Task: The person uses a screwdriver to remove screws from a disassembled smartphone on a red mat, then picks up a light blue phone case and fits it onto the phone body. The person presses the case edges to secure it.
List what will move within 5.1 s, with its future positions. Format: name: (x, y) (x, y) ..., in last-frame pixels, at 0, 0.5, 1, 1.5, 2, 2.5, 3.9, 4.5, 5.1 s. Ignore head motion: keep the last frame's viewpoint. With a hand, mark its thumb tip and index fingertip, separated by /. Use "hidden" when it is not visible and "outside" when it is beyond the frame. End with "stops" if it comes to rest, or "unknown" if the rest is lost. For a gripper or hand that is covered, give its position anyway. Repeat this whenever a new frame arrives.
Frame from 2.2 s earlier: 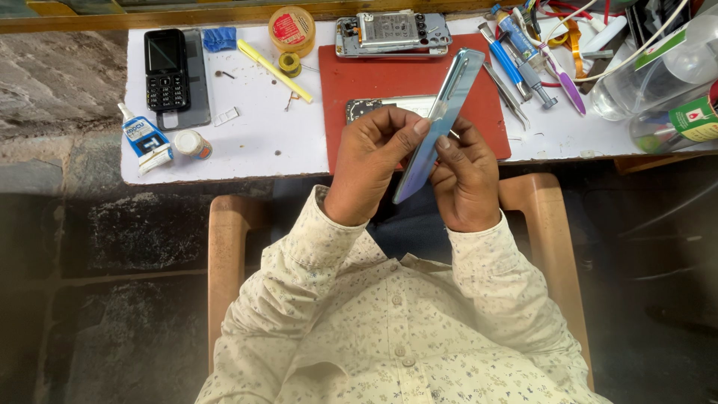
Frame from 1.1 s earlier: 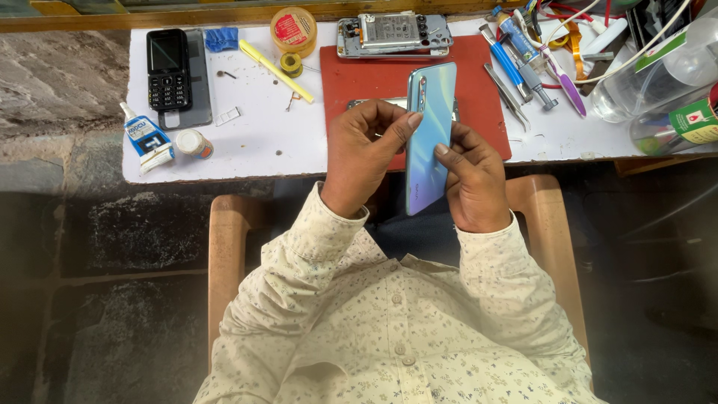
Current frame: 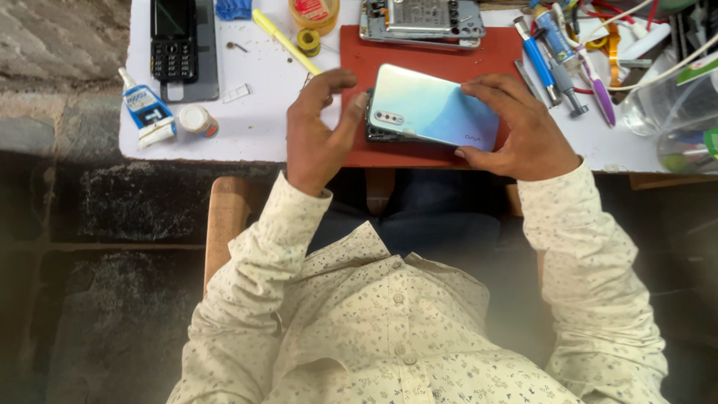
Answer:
light blue phone back case: (433, 108) (426, 112) (427, 113) (427, 113) (430, 95) (419, 75) (414, 51) (416, 55) (419, 60)
disassembled smartphone body: (395, 135) (395, 135) (408, 124) (422, 112) (437, 101) (426, 64) (409, 42) stops
left hand: (359, 98)/(351, 84) (378, 134)/(380, 101) (377, 149)/(385, 106) (376, 148)/(381, 101) (386, 128)/(387, 93) (390, 88)/(393, 65) (411, 66)/(412, 46) (413, 66)/(407, 55) (411, 73)/(401, 55)
right hand: (465, 154)/(467, 88) (458, 149)/(446, 97) (461, 151)/(451, 108) (464, 149)/(456, 104) (478, 122)/(466, 93) (421, 92)/(425, 67) (429, 64)/(442, 60) (426, 75)/(432, 55) (434, 66)/(431, 51)

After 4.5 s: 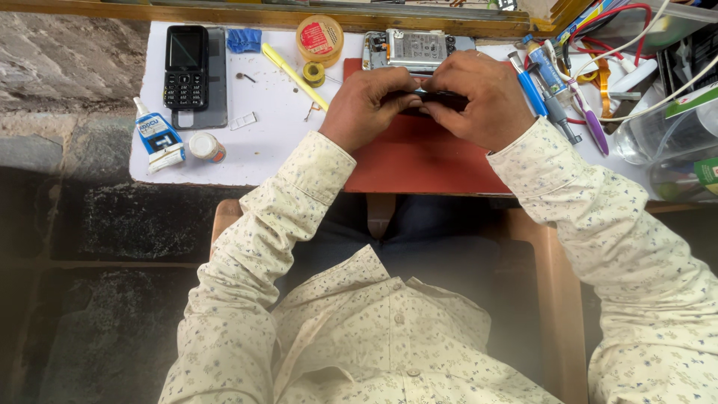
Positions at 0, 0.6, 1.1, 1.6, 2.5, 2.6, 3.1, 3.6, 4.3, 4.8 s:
left hand: (417, 101)/(411, 90) (415, 107)/(405, 91) (404, 104)/(397, 94) (404, 111)/(388, 72) (400, 112)/(411, 99) (399, 111)/(416, 97) (395, 114)/(418, 104) (407, 115)/(401, 103) (396, 114)/(401, 109) (403, 115)/(400, 112)
right hand: (430, 109)/(435, 91) (437, 101)/(434, 88) (443, 98)/(446, 95) (441, 100)/(447, 100) (444, 90)/(446, 90) (444, 91)/(446, 91) (445, 103)/(444, 95) (445, 120)/(435, 108) (433, 113)/(431, 107) (435, 118)/(427, 102)

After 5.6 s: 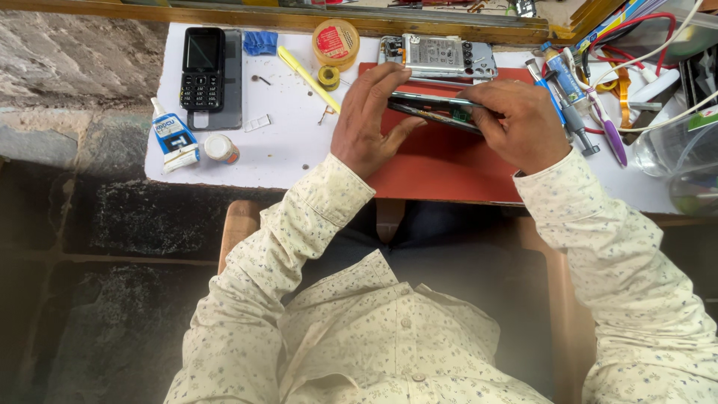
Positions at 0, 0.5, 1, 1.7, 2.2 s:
left hand: (421, 124)/(403, 72) (423, 123)/(391, 62) (422, 124)/(397, 93) (419, 130)/(400, 100) (420, 127)/(387, 94)
right hand: (475, 108)/(467, 93) (469, 113)/(456, 101) (469, 106)/(471, 101) (484, 131)/(461, 103) (476, 132)/(455, 103)

